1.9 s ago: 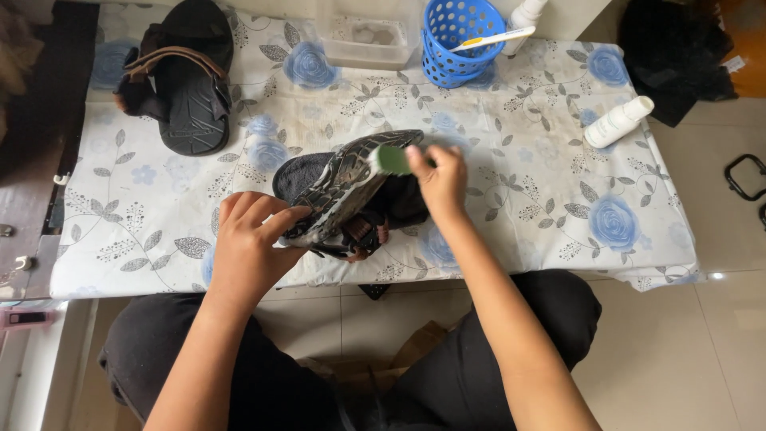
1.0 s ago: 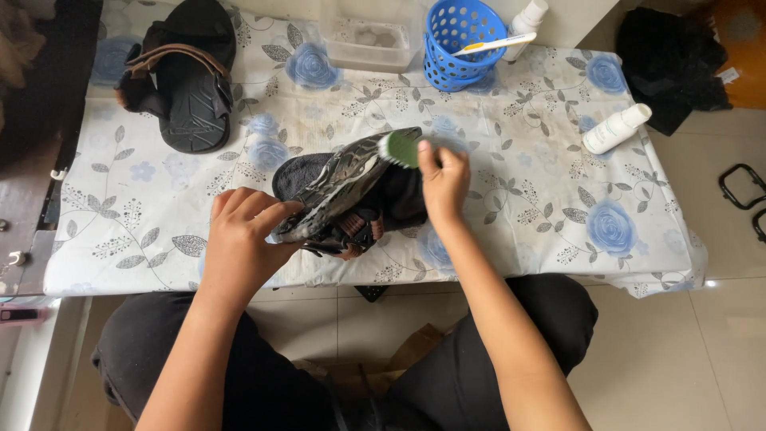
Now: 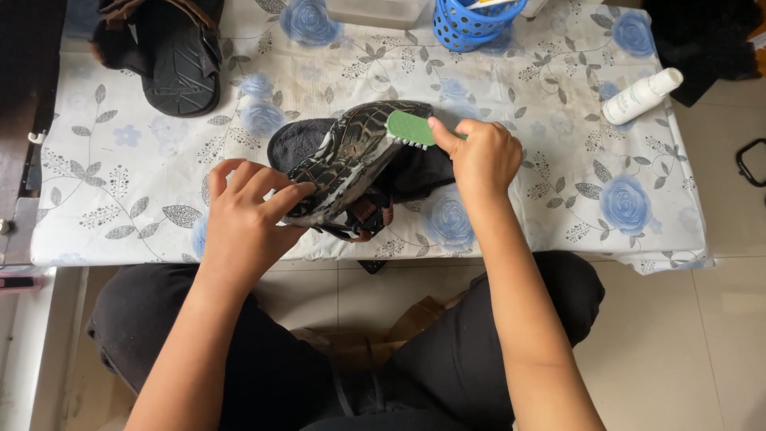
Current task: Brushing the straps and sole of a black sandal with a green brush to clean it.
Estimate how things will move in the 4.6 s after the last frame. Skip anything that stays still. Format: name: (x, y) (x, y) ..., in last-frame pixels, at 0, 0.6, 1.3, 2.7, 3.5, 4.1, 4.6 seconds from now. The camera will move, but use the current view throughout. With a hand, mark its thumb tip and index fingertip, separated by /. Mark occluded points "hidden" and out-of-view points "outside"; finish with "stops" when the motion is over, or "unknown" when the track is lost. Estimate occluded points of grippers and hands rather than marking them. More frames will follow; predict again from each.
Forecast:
black sandal with brown straps: (353, 168) (353, 169) (346, 166) (343, 165) stops
green scrubbing brush: (419, 131) (413, 134) (423, 122) (383, 138) (391, 131) (383, 139) (380, 134)
left hand: (299, 205)/(307, 191) (300, 205)/(308, 189) (295, 203)/(297, 187) (285, 201)/(288, 181) (282, 203)/(286, 177) (283, 205)/(284, 179) (278, 203)/(282, 183)
right hand: (429, 124)/(459, 145) (421, 131)/(454, 153) (438, 116)/(449, 146) (397, 133)/(405, 163) (403, 127)/(413, 161) (397, 134)/(409, 161) (397, 132)/(403, 157)

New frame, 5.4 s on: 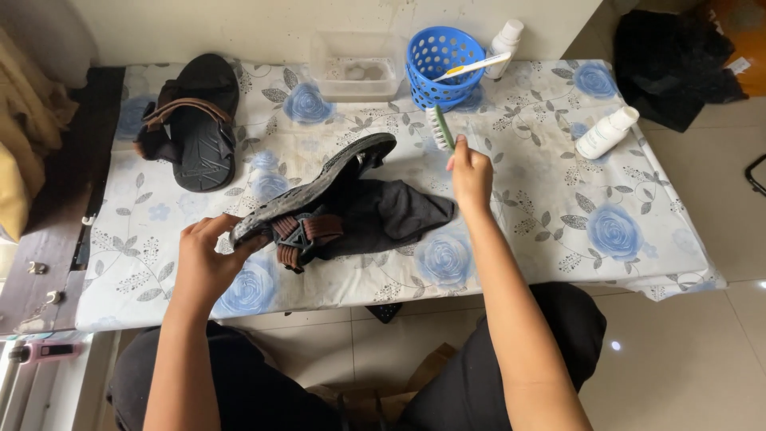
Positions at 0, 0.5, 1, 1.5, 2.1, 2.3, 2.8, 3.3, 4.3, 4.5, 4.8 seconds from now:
black sandal with brown straps: (314, 204) (312, 213) (313, 218) (321, 214) stops
green scrubbing brush: (444, 134) (390, 159) (361, 184) (328, 230) (370, 177) (341, 210) (388, 159) (349, 197) (394, 156) (354, 199) (383, 159)
left hand: (259, 244)/(243, 230) (262, 251)/(243, 236) (266, 258)/(255, 244) (269, 261)/(258, 246) (272, 261)/(263, 247) (271, 258)/(261, 247) (273, 260)/(264, 247) (274, 261)/(263, 248) (277, 259)/(268, 248) (274, 258)/(267, 247) (280, 254)/(270, 250)
right hand: (460, 139)/(447, 170) (400, 164)/(416, 186) (364, 194)/(385, 206) (329, 244)/(358, 240) (365, 191)/(393, 199) (344, 224)/(372, 219) (390, 174)/(415, 186) (350, 211)/(377, 214) (392, 171)/(415, 183) (353, 212)/(377, 215) (388, 172)/(401, 186)

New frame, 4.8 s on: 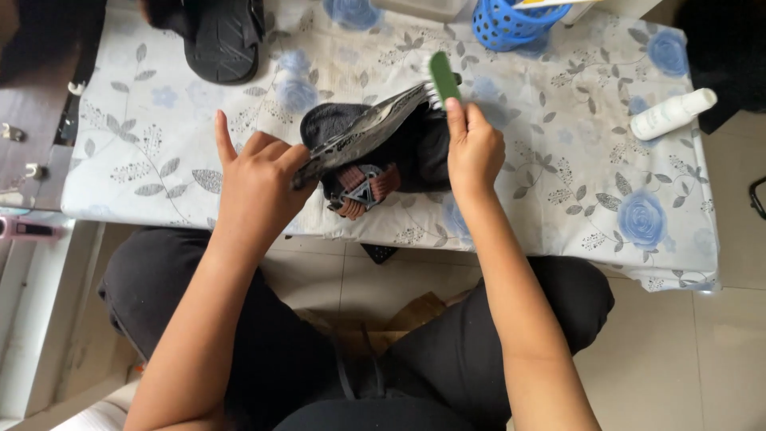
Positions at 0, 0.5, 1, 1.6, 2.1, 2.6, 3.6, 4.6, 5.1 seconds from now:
black sandal with brown straps: (365, 144) (361, 145) (359, 159) (362, 153) (366, 147) (374, 141) (370, 140) (365, 141) (368, 119)
green scrubbing brush: (445, 86) (420, 106) (395, 132) (456, 89) (427, 105) (374, 147) (469, 74) (438, 83) (506, 80)
left hand: (310, 173)/(303, 167) (305, 170)/(292, 171) (316, 180)/(292, 173) (318, 182)/(298, 171) (308, 181)/(303, 165) (311, 179)/(301, 170) (311, 179)/(298, 171) (308, 176)/(296, 167) (315, 180)/(301, 144)
right hand: (450, 103)/(455, 124) (426, 124)/(444, 145) (404, 147)/(436, 159) (464, 103)/(480, 130) (427, 122)/(443, 137) (383, 163)/(405, 171) (479, 86)/(473, 123) (444, 95)/(442, 121) (516, 85)/(495, 117)

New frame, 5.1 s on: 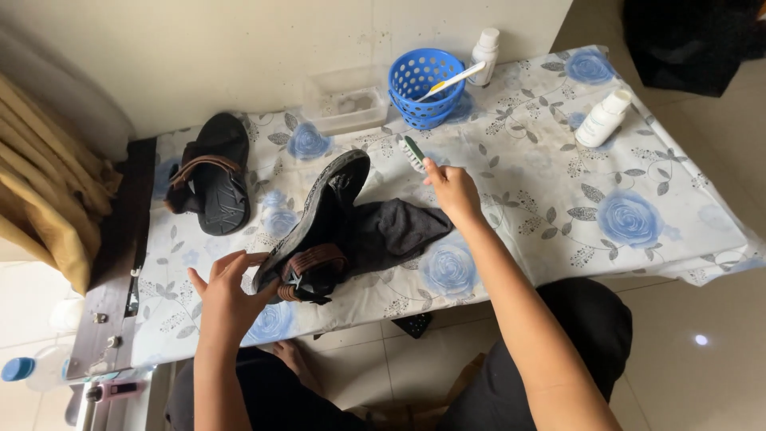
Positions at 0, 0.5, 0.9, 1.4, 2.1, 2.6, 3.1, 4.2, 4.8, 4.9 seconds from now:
black sandal with brown straps: (311, 227) (323, 225) (326, 232) (332, 242) (331, 241) (331, 238) (327, 231) stops
green scrubbing brush: (418, 158) (390, 163) (332, 212) (349, 219) (335, 229) (382, 172) (393, 176) (390, 170) stops
left hand: (282, 285)/(265, 262) (314, 231)/(297, 218) (319, 248)/(305, 234) (326, 254)/(312, 239) (322, 258)/(310, 239) (322, 258)/(310, 239) (321, 256)/(309, 238) stops
right hand: (424, 160)/(426, 185) (396, 175)/(401, 171) (340, 228)/(345, 206) (354, 237)/(363, 220) (342, 249)/(352, 232) (383, 190)/(396, 181) (402, 191)/(403, 217) (399, 178)/(400, 202) (396, 174)/(396, 202) (394, 178)/(395, 207)

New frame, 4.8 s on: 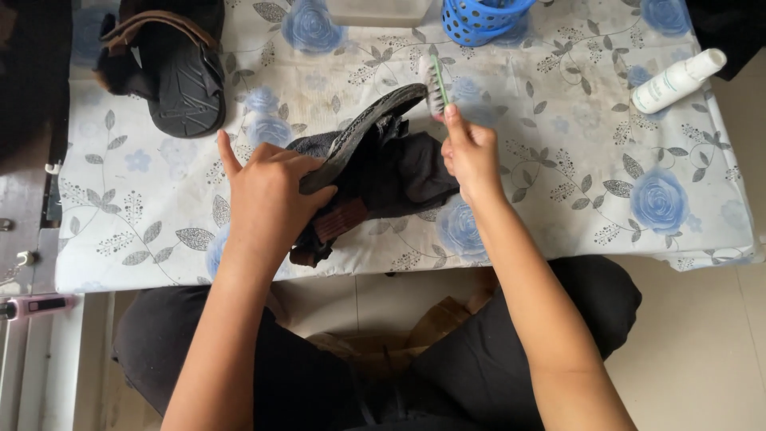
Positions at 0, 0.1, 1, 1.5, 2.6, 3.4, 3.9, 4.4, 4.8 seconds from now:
green scrubbing brush: (439, 91) (436, 96) (426, 117) (393, 123) (369, 144) (431, 92) (423, 96) (435, 93) (422, 116)
right hand: (450, 102)/(440, 139) (445, 107)/(437, 146) (436, 117)/(426, 149) (400, 149)/(415, 129) (369, 172)/(387, 144) (428, 121)/(448, 106) (420, 125)/(435, 114) (446, 109)/(442, 151) (434, 114)/(427, 149)

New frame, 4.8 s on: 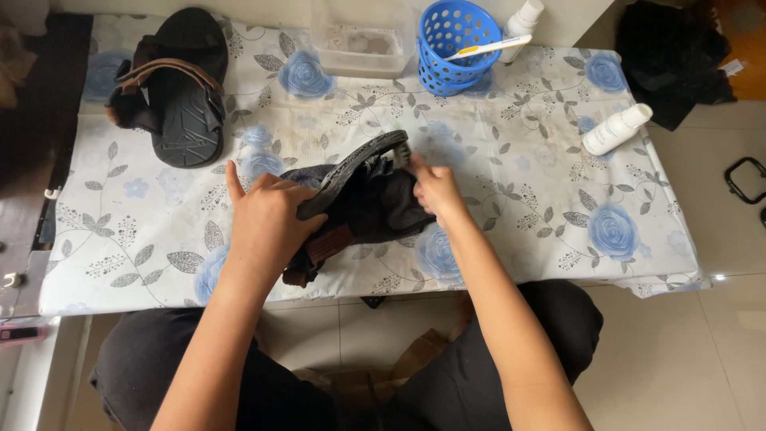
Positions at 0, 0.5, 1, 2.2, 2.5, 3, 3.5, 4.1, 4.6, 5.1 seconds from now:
green scrubbing brush: (405, 156) (413, 141) (415, 144) (419, 136) (406, 138) (398, 141) (347, 187) (414, 141) (419, 135) (413, 146)
right hand: (415, 154)/(410, 184) (422, 146)/(423, 178) (425, 150)/(424, 179) (429, 146)/(431, 184) (410, 162)/(423, 142) (396, 165)/(412, 143) (353, 212)/(362, 179) (416, 163)/(428, 143) (424, 159)/(435, 141) (423, 163)/(420, 177)

